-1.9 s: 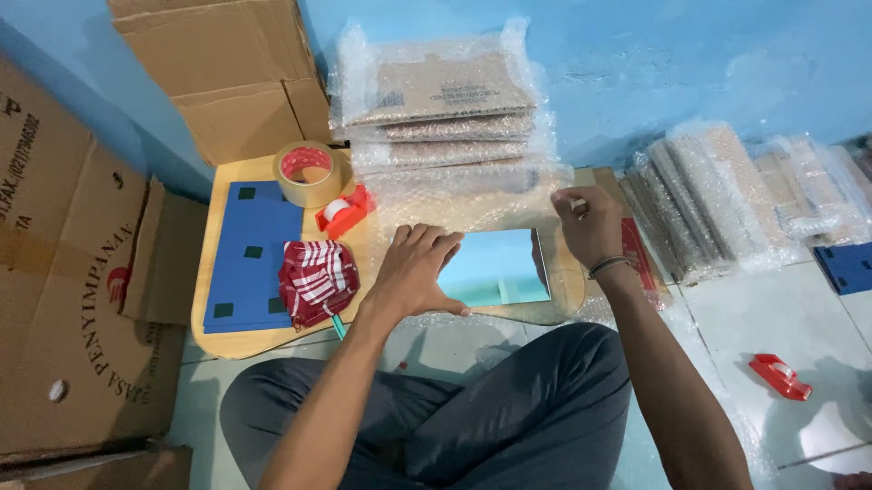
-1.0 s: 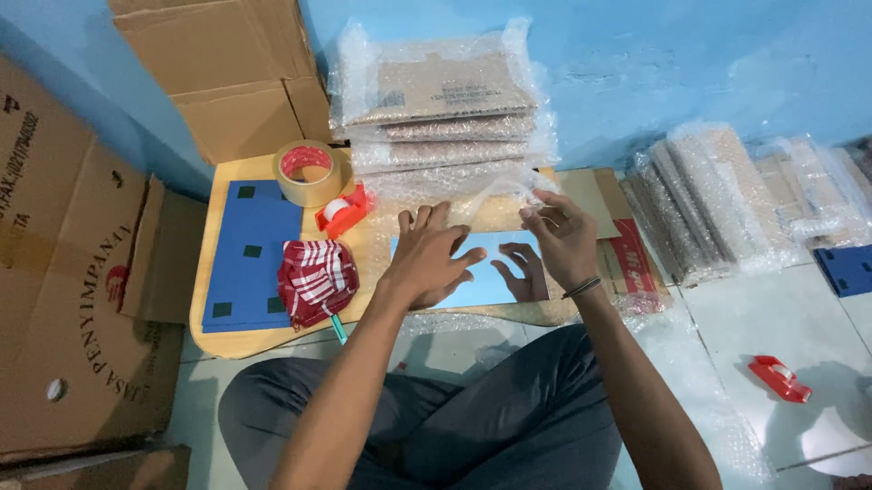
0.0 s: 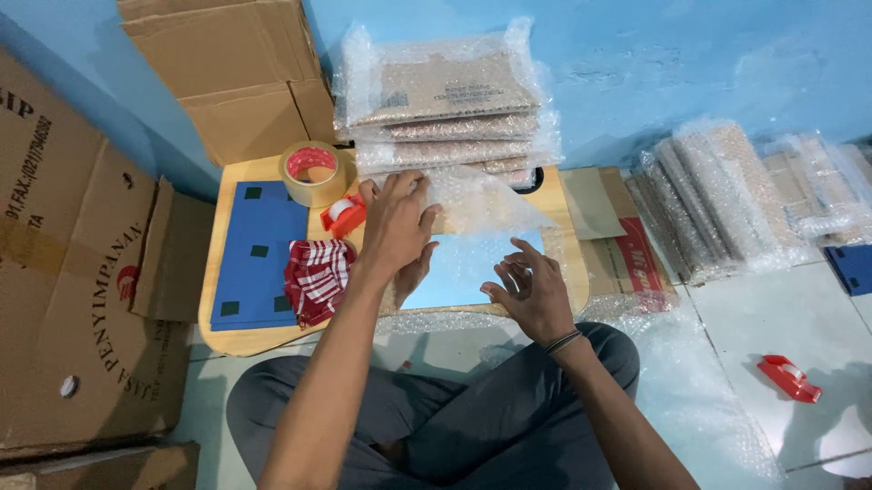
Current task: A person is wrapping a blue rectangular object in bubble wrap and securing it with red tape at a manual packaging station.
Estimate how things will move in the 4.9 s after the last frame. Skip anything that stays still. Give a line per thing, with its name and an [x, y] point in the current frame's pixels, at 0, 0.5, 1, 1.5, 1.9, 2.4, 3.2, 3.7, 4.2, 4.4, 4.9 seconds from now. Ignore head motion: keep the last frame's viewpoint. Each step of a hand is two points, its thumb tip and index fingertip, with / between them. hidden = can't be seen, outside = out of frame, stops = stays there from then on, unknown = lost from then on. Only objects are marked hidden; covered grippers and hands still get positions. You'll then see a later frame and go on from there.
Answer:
red and white plaid cloth: [317, 279] [317, 279] [317, 279] [317, 279] [317, 279] [317, 279] [317, 279] [326, 268] [346, 238] [425, 265] [449, 267]
left hand: [440, 218]/[426, 193] [435, 226]/[418, 222] [409, 212]/[406, 208] [420, 197]/[419, 184] [434, 249]/[428, 233] [417, 343]/[462, 343] [313, 314]/[348, 314] [340, 276]/[326, 256] [345, 252]/[340, 232] [428, 271]/[426, 254] [484, 283]/[466, 256]
right hand: [486, 289]/[514, 244] [455, 315]/[466, 228] [453, 315]/[457, 222] [449, 311]/[465, 219] [544, 212]/[551, 234] [442, 350]/[456, 343] [523, 324]/[440, 315] [494, 325]/[515, 280] [516, 327]/[537, 286] [524, 326]/[551, 289] [525, 330]/[555, 295]

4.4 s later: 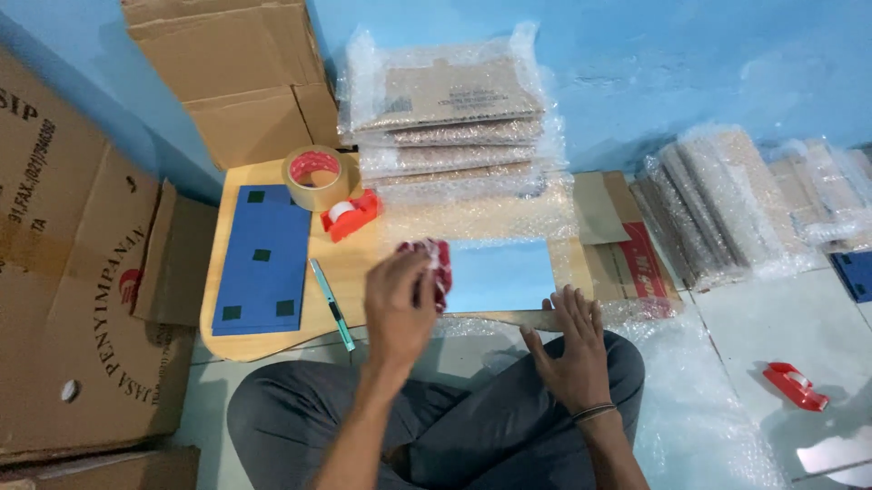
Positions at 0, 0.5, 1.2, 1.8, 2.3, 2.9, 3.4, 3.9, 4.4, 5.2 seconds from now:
red and white plaid cloth: [426, 269] [451, 271] [426, 269] [522, 272] [428, 268] [456, 267] [512, 261] [514, 261] [517, 267] [520, 254]
left hand: [430, 275]/[427, 258] [487, 287]/[468, 260] [449, 284]/[443, 257] [551, 298]/[544, 268] [460, 282]/[443, 253] [492, 284]/[472, 257] [545, 282]/[536, 256] [539, 284]/[533, 257] [538, 294]/[538, 268] [544, 275]/[540, 249]
right hand: [527, 330]/[553, 294] [528, 335]/[558, 299] [532, 338]/[564, 300] [539, 349]/[556, 301] [532, 336]/[562, 296] [558, 300]/[579, 299] [552, 308]/[558, 303] [594, 315]/[564, 296] [581, 334]/[559, 314] [558, 305]/[554, 311]

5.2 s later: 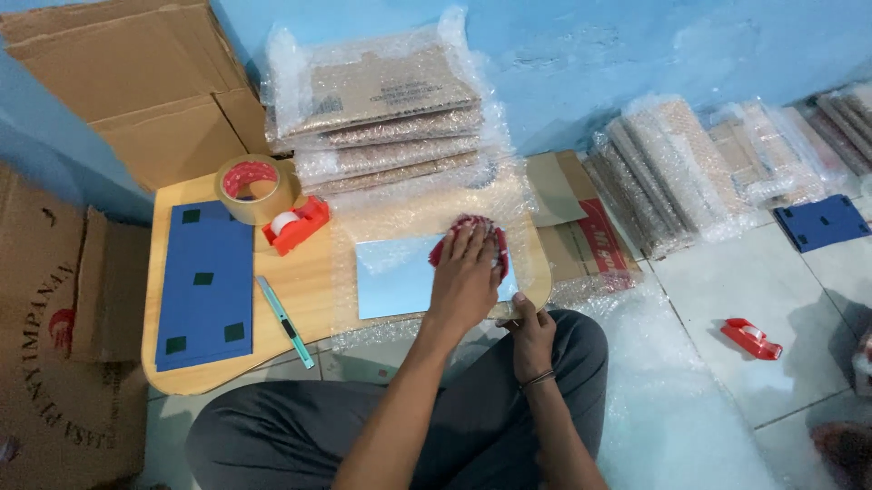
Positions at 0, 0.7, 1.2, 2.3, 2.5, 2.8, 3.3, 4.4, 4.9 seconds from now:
red and white plaid cloth: [471, 248] [463, 245] [455, 274] [379, 259] [426, 259] [423, 280] [405, 259] [466, 261] [443, 273]
left hand: [497, 266]/[491, 241] [483, 266]/[484, 240] [471, 298]/[475, 274] [404, 272]/[391, 246] [445, 280]/[444, 248] [442, 299]/[443, 274] [423, 281]/[419, 246] [487, 282]/[480, 247] [462, 291]/[460, 264]

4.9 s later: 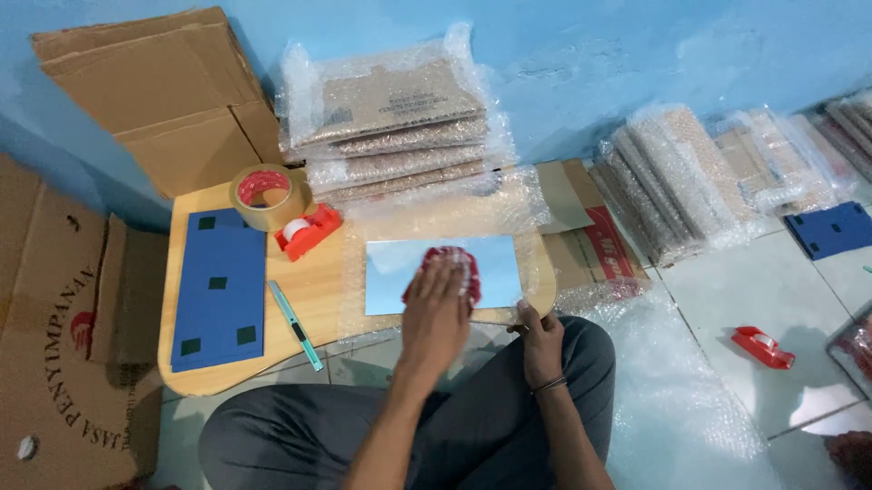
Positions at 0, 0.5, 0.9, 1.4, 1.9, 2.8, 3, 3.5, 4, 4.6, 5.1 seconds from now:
red and white plaid cloth: [446, 278] [502, 262] [439, 278] [409, 256] [435, 282] [466, 270] [461, 283] [412, 289] [404, 290] stops
left hand: [464, 295]/[462, 269] [523, 291]/[520, 258] [455, 300]/[457, 274] [433, 271]/[422, 245] [456, 300]/[452, 275] [487, 291]/[484, 265] [483, 301]/[480, 276] [430, 304]/[428, 281] [423, 304]/[421, 279] stops
right hand: [523, 303]/[520, 310] [524, 302]/[517, 307] [520, 301]/[517, 306] [519, 301]/[519, 309] [521, 301]/[519, 310] [519, 301]/[521, 309] [520, 301]/[521, 311] [472, 274]/[474, 254] [443, 237]/[446, 215] [434, 191]/[438, 187] [394, 240]/[423, 208]

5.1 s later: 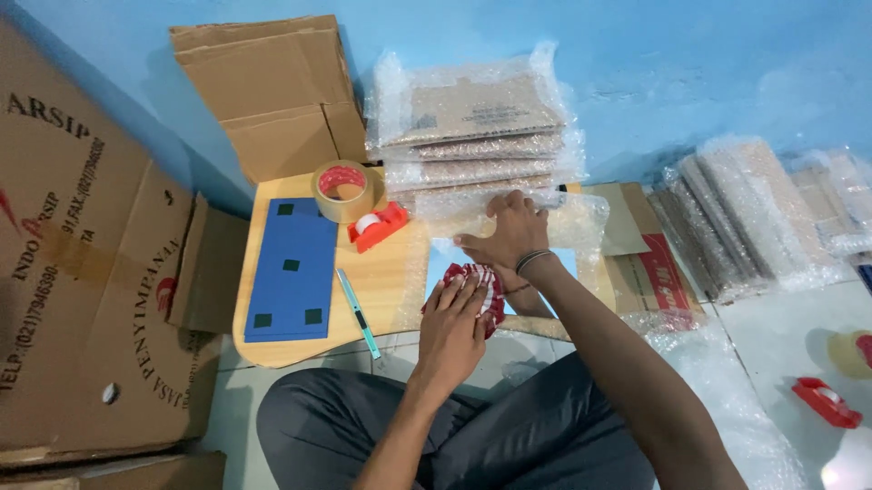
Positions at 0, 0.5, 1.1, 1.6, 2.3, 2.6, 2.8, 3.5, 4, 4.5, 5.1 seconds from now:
red and white plaid cloth: [471, 294] [469, 294] [474, 296] [464, 273] [471, 277] [513, 268] [570, 277] [578, 279] [475, 264] [511, 283] [462, 256]
left hand: [485, 311]/[486, 286] [486, 311]/[485, 286] [490, 317]/[487, 291] [484, 284]/[469, 262] [486, 301]/[480, 269] [536, 288]/[523, 259] [593, 304]/[588, 269] [591, 307]/[595, 279] [481, 270]/[476, 252] [521, 308]/[525, 277] [472, 280]/[464, 243]
right hand: [462, 245]/[493, 218] [479, 226]/[495, 210] [546, 284]/[564, 243] [583, 328]/[621, 271] [600, 330]/[611, 307] [599, 330]/[607, 311] [599, 332]/[604, 313] [595, 331]/[603, 316] [597, 330]/[603, 312] stops

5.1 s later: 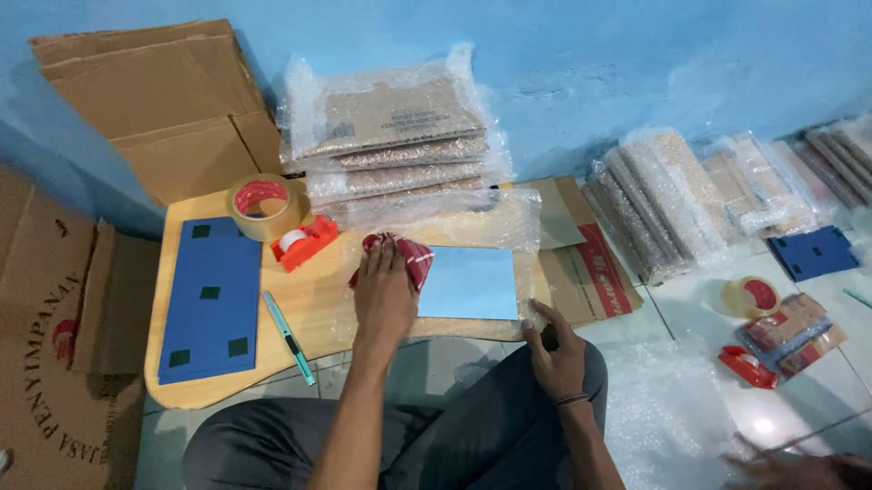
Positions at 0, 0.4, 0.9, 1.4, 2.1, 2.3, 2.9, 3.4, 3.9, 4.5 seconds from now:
red and white plaid cloth: [398, 263] [432, 306] [408, 281] [457, 322] [471, 292] [507, 300] [395, 311] [522, 315] [394, 319] [517, 300]
left hand: [410, 286]/[399, 250] [444, 331]/[439, 300] [422, 294]/[416, 272] [455, 314]/[446, 299] [473, 283]/[467, 276] [506, 292]/[499, 285] [390, 305]/[384, 303] [519, 319]/[516, 322] [385, 313]/[380, 315] [516, 308]/[509, 286]

